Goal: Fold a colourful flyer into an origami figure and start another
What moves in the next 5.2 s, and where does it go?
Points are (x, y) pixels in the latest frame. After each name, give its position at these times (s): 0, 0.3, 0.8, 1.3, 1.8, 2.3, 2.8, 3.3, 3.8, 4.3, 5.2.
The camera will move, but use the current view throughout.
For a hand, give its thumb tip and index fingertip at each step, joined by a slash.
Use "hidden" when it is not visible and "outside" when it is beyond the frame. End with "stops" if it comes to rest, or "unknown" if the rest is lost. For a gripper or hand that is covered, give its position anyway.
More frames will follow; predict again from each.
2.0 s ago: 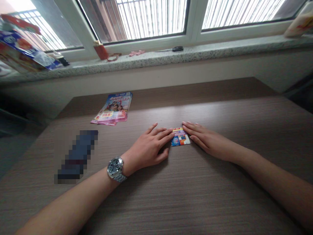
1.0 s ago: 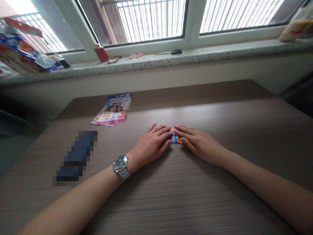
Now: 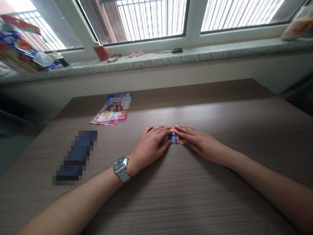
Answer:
left hand: (171, 141)/(175, 133) (170, 141)/(175, 133) (169, 141)/(172, 131) (173, 145)/(178, 135) (172, 146)/(175, 133) (171, 144)/(175, 133) (173, 148)/(178, 138) (173, 149)/(178, 141) (173, 148)/(175, 143) (172, 147)/(172, 144) (170, 139)/(169, 139)
right hand: (183, 141)/(172, 132) (183, 142)/(172, 132) (184, 142)/(174, 132) (185, 141)/(174, 133) (184, 143)/(175, 135) (184, 146)/(177, 140) (187, 144)/(178, 139) (186, 147)/(176, 141) (185, 149)/(175, 145) (185, 145)/(178, 145) (184, 136)/(182, 134)

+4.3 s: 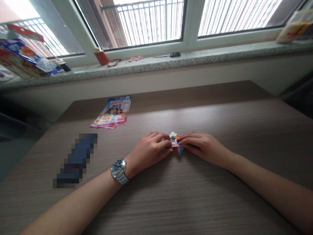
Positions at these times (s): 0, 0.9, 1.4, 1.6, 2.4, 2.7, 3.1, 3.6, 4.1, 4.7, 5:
left hand: (172, 149)/(171, 146) (169, 141)/(168, 142) (169, 139)/(169, 136) (171, 142)/(174, 138) (171, 143)/(175, 138) (171, 142)/(175, 137) (171, 146)/(177, 142) (170, 143)/(172, 138) (172, 142)/(173, 140) stops
right hand: (184, 147)/(177, 147) (183, 138)/(181, 137) (182, 138)/(174, 136) (182, 138)/(174, 137) (180, 141)/(174, 138) (181, 141)/(174, 138) (180, 142)/(175, 138) (179, 144)/(179, 139) (182, 142)/(184, 135) (183, 138)/(184, 137) (183, 138)/(184, 137)

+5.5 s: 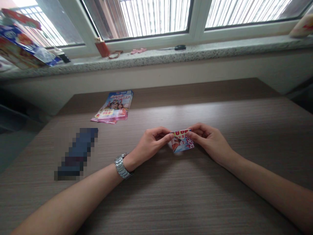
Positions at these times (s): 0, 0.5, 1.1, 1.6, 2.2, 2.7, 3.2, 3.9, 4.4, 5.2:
small folded colourful flyer: (181, 141) (182, 141) (182, 143) (181, 144) (180, 146) (180, 146) (181, 147) (181, 145) (179, 148) (178, 142)
left hand: (175, 136)/(175, 138) (174, 135)/(174, 140) (176, 137)/(175, 139) (175, 138)/(174, 141) (177, 139)/(176, 141) (178, 140)/(176, 142) (179, 140)/(177, 143) (178, 141)/(176, 143) (176, 140)/(177, 137) (173, 136)/(171, 132)
right hand: (187, 134)/(188, 133) (186, 134)/(187, 134) (185, 134)/(186, 134) (184, 138)/(184, 136) (183, 139)/(183, 138) (178, 146)/(178, 145) (179, 146)/(179, 148) (181, 143)/(180, 143) (180, 147)/(178, 143) (187, 136)/(186, 137)

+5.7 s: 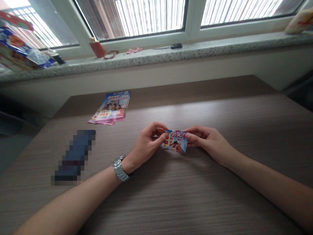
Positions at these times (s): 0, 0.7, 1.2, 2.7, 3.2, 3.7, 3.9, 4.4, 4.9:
small folded colourful flyer: (176, 141) (176, 141) (176, 141) (177, 141) (177, 142) (177, 144) (176, 143) (170, 143) (169, 143)
right hand: (186, 136)/(182, 134) (185, 136)/(183, 138) (185, 136)/(182, 138) (188, 134)/(186, 136) (187, 134)/(187, 137) (185, 136)/(184, 141) (184, 136)/(183, 140) (181, 148)/(172, 138) (179, 152)/(171, 137)

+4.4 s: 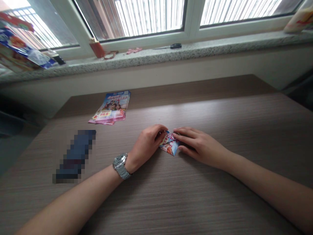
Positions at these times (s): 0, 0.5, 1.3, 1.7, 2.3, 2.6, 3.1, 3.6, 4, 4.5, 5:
small folded colourful flyer: (170, 142) (169, 142) (175, 136) stops
left hand: (165, 134)/(169, 133) (164, 134)/(167, 131) (173, 146)/(178, 135) (174, 149)/(178, 135) (174, 150)/(178, 134) (174, 150)/(177, 135) (173, 149)/(177, 134) (173, 150)/(180, 134) (169, 148)/(177, 135) (165, 142)/(170, 134) (164, 141)/(169, 136)
right hand: (180, 147)/(171, 137) (179, 151)/(171, 136) (183, 146)/(176, 129) (182, 147)/(176, 129) (184, 146)/(175, 133) (189, 139)/(178, 131) (194, 137)/(182, 132) (183, 147)/(175, 129) (183, 149)/(175, 128) unknown

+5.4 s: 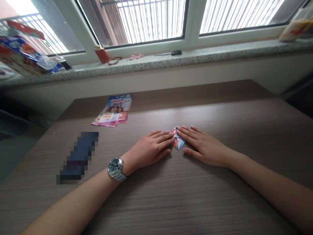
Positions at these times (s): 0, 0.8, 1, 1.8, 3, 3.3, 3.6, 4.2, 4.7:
left hand: (170, 150)/(177, 140) (171, 149)/(177, 141) (171, 148)/(178, 141) (169, 146)/(174, 142) (175, 155)/(182, 141) (175, 155)/(182, 141) (175, 155)/(181, 141) (175, 157)/(181, 144) (175, 154)/(178, 138)
right hand: (184, 151)/(176, 131) (187, 147)/(178, 143) (187, 147)/(180, 146) (188, 144)/(180, 143) (187, 137)/(184, 136) (187, 139)/(181, 133) (185, 144)/(175, 138) (185, 144)/(176, 138) (184, 148)/(176, 140)

